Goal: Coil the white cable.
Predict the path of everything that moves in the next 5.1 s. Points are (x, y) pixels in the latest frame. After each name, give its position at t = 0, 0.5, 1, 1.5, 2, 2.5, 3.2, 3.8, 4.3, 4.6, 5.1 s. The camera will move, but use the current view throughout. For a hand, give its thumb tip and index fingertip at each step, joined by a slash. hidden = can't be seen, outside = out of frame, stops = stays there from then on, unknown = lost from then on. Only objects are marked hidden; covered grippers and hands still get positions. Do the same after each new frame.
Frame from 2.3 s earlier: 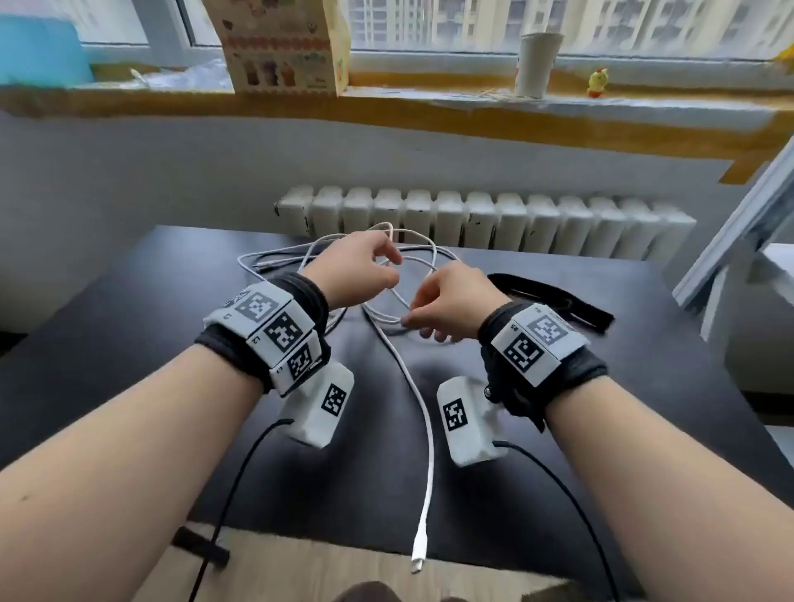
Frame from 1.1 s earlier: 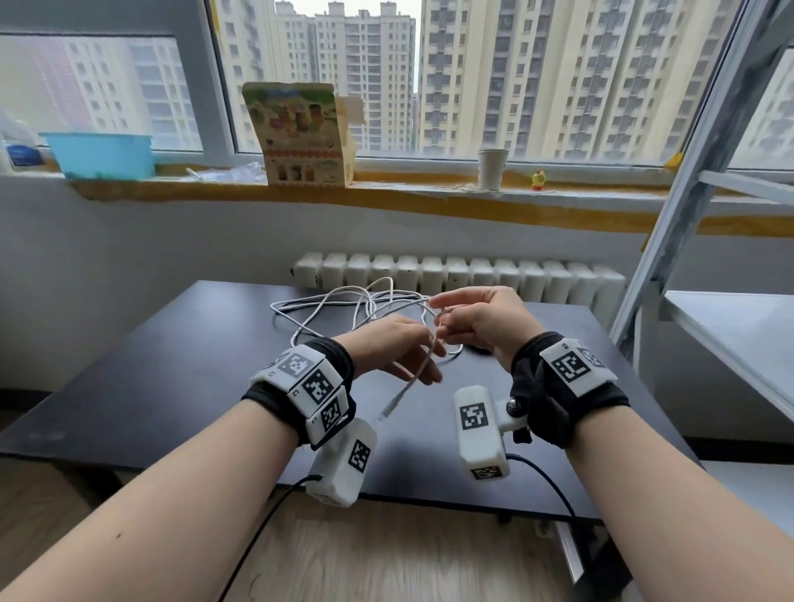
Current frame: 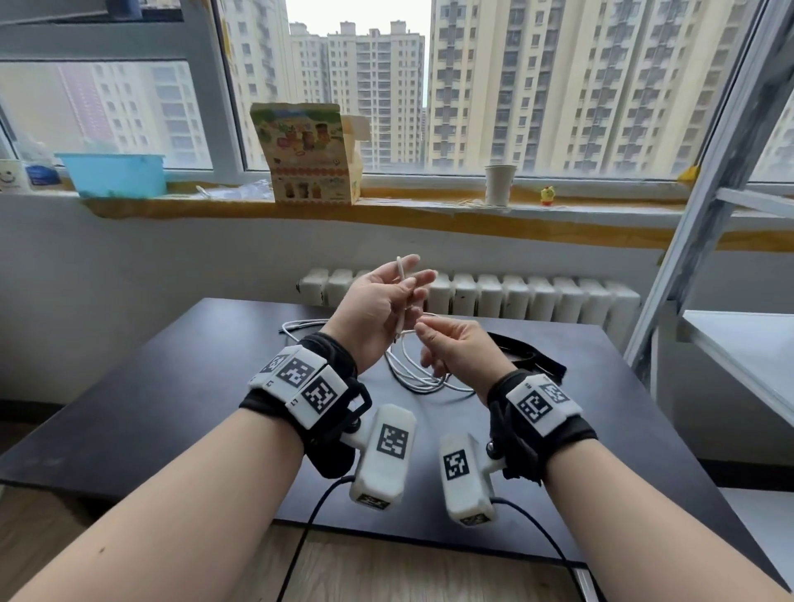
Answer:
white cable: (403, 354) (396, 339) (423, 362) (437, 359) (410, 356) (385, 336) (390, 333) (390, 324) (385, 321) (381, 304) (363, 331)
left hand: (414, 282)/(424, 259) (391, 290)/(400, 272) (398, 338)/(421, 345) (428, 316)/(439, 343) (401, 266)/(433, 269) (387, 264)/(398, 251) (380, 271)/(415, 299) (391, 276)/(411, 318) (390, 242)/(428, 246) (392, 261)/(398, 229) (372, 259)/(386, 255)
right hand: (415, 325)/(402, 320) (390, 363)/(381, 362) (414, 327)/(419, 312) (438, 301)/(448, 300) (413, 312)/(413, 316) (380, 333)/(373, 338) (391, 295)/(399, 303) (405, 272)/(414, 269) (406, 295)/(409, 295) (376, 310)/(374, 313) (370, 334)/(370, 340)

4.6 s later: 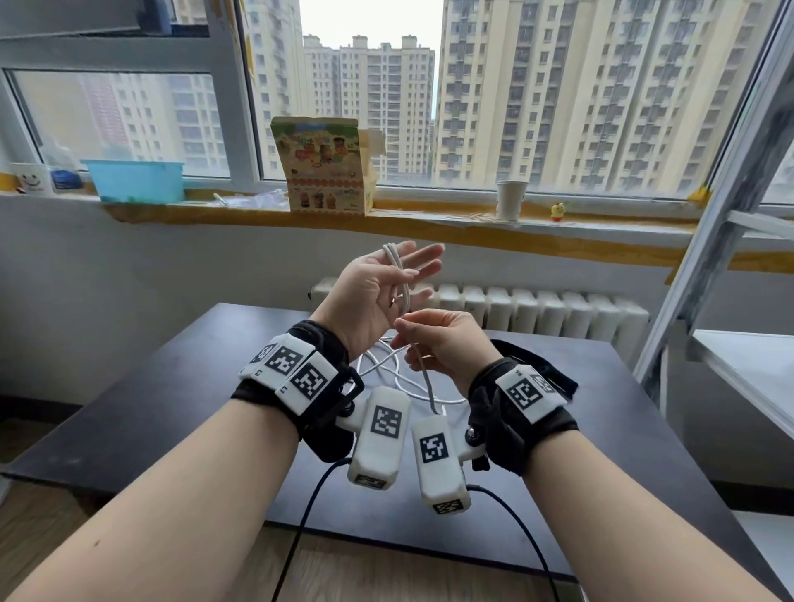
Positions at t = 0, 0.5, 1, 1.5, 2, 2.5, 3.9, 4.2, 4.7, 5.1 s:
white cable: (399, 317) (381, 342) (403, 354) (402, 340) (408, 354) (391, 300) (416, 371) (413, 369) (407, 354) (394, 343)
left hand: (413, 275)/(418, 244) (392, 272)/(404, 268) (386, 257)/(442, 307) (409, 269)/(429, 335) (394, 258)/(413, 287) (398, 255)/(418, 241) (430, 283)/(415, 329) (418, 301)/(408, 325) (382, 248)/(379, 264) (355, 240)/(365, 257)
right hand: (394, 321)/(392, 325) (389, 345)/(388, 351) (407, 310)/(403, 303) (411, 286)/(420, 276) (426, 288)/(431, 290) (386, 340)/(373, 338) (416, 317)/(418, 298) (418, 318)/(423, 303) (462, 339)/(463, 335) (461, 337)/(448, 331)

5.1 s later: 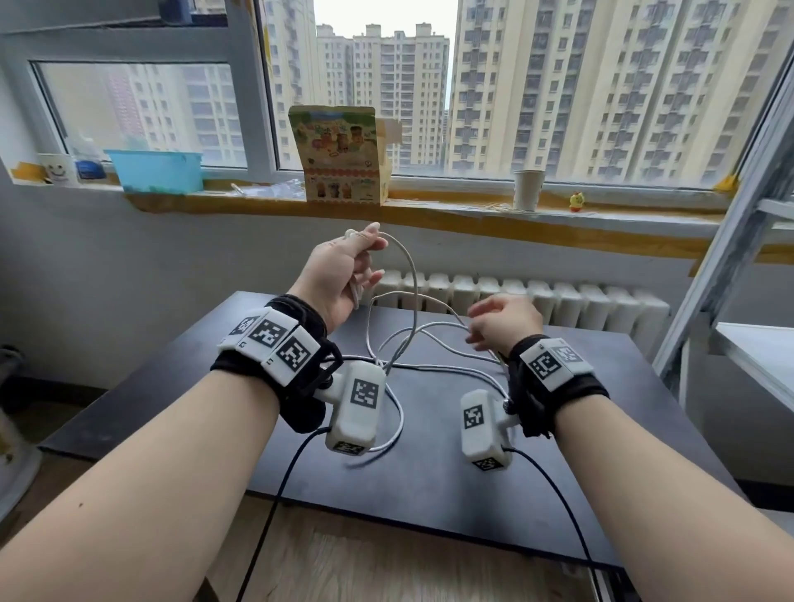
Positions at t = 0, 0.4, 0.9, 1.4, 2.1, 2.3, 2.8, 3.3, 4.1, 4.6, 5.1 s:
white cable: (412, 330) (422, 336) (402, 288) (396, 324) (431, 320) (433, 314) (475, 314) (423, 270) (416, 288) (406, 286) (400, 315)
left hand: (375, 227)/(385, 243) (389, 238)/(401, 262) (392, 220)/(438, 242) (407, 248)/(411, 256) (436, 323)/(413, 319) (426, 315)/(408, 316) (370, 222)/(387, 232) (404, 262)/(409, 278) (418, 238)/(453, 246) (397, 238)/(416, 244) (404, 251)/(425, 285)
right hand: (478, 325)/(465, 319) (440, 287)/(429, 292) (412, 303)/(412, 311) (408, 335)/(400, 328) (434, 324)/(438, 306) (439, 333)/(442, 317) (465, 356)/(464, 347) (451, 272)/(463, 254) (428, 294)/(424, 305) (406, 330)/(398, 328) (417, 332)/(424, 336)

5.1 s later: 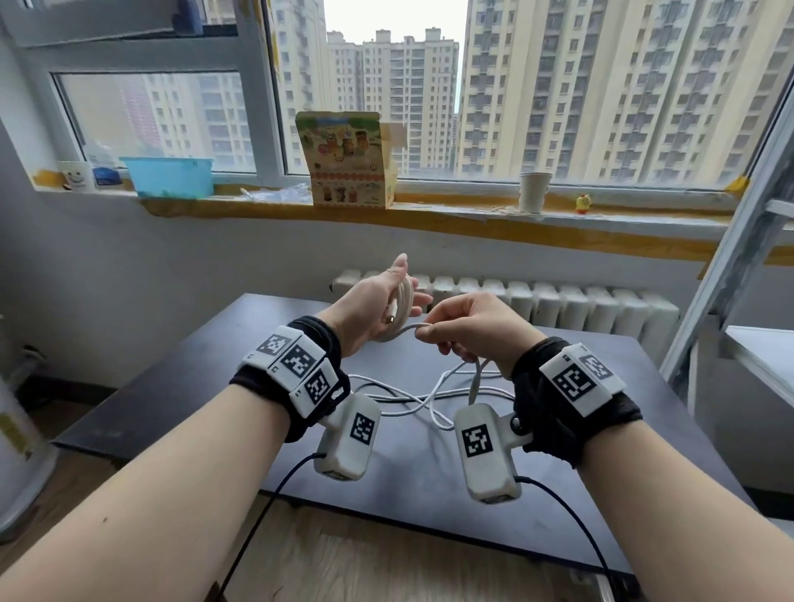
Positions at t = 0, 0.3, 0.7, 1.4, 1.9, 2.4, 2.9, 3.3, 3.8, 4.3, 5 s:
white cable: (401, 317) (408, 325) (411, 322) (416, 302) (416, 278) (400, 280) (403, 298) (396, 309) (402, 292) (389, 280) (388, 261)
left hand: (404, 253)/(426, 287) (416, 273)/(433, 318) (433, 277)/(444, 338) (421, 251)/(441, 283) (404, 224)/(434, 238) (399, 228)/(418, 240) (407, 237)/(437, 293) (412, 247)/(436, 311) (419, 254)/(424, 308) (394, 219)/(440, 245) (382, 207)/(396, 212)
right hand: (417, 333)/(424, 337) (436, 298)/(435, 297) (446, 276)/(445, 271) (442, 293)/(447, 305) (410, 330)/(400, 322) (402, 345)/(392, 344) (421, 303)/(416, 304) (434, 279)/(423, 266) (428, 256)/(436, 256) (419, 277)/(410, 286) (384, 337)/(369, 334)

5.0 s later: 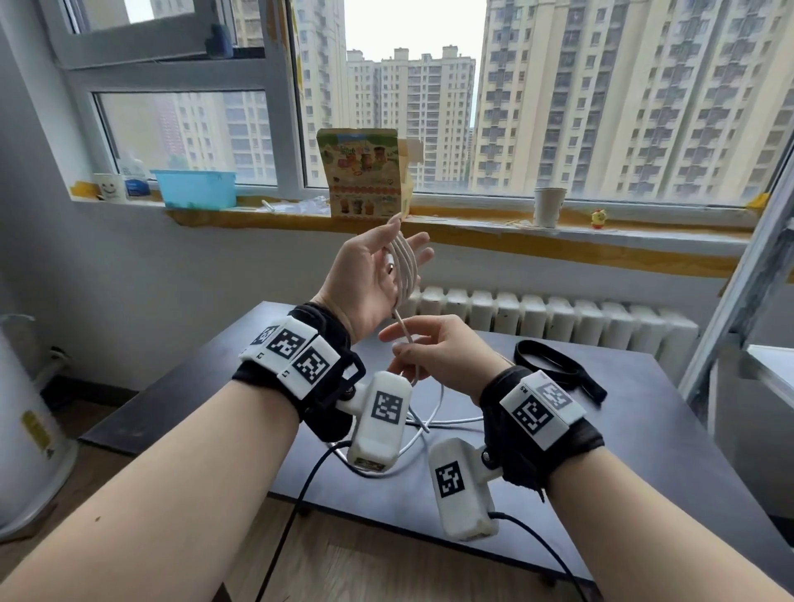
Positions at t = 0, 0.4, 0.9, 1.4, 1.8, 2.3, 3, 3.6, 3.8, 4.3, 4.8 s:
white cable: (403, 273) (384, 298) (408, 292) (404, 250) (406, 264) (401, 305) (399, 312) (417, 297) (417, 298) (411, 297) (395, 283)
left hand: (399, 221)/(412, 226) (406, 255)/(415, 292) (440, 296)/(426, 317) (408, 259)/(388, 257) (403, 277)/(397, 291) (425, 263)/(420, 276) (424, 270)/(417, 296) (419, 247)/(456, 261) (416, 252)/(436, 259) (429, 319)/(423, 347) (418, 315)/(414, 300)
right hand: (398, 346)/(383, 343) (406, 336)/(402, 338) (429, 316)/(432, 312) (453, 306)/(459, 317) (472, 266)/(457, 283) (472, 290)/(467, 303) (463, 281)/(468, 286) (419, 326)/(409, 332) (406, 345)/(395, 345) (433, 358)/(430, 354) (433, 357)/(433, 344)

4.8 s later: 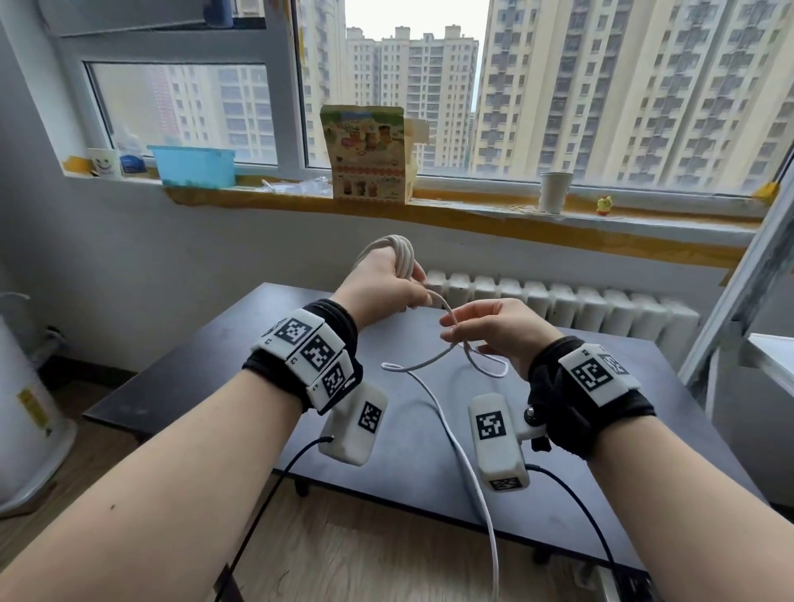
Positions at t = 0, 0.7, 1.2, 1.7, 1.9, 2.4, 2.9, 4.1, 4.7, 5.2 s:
white cable: (404, 263) (369, 222) (408, 251) (425, 267) (427, 260) (455, 235) (419, 260) (485, 300) (466, 288) (459, 274)
left hand: (427, 296)/(423, 281) (363, 227)/(347, 237) (425, 257)/(411, 261) (449, 276)/(435, 283) (464, 269)/(447, 273) (490, 200)/(484, 210) (440, 244)/(439, 254) (486, 244)/(533, 271) (439, 234)/(483, 259) (412, 217)/(452, 257)
right hand: (441, 338)/(442, 325) (544, 380)/(537, 373) (486, 335)/(486, 324) (509, 370)/(503, 359) (483, 363)/(476, 347) (488, 356)/(488, 361) (547, 383)/(556, 373) (486, 321)/(486, 323) (462, 326)/(453, 338) (452, 334)/(440, 343)

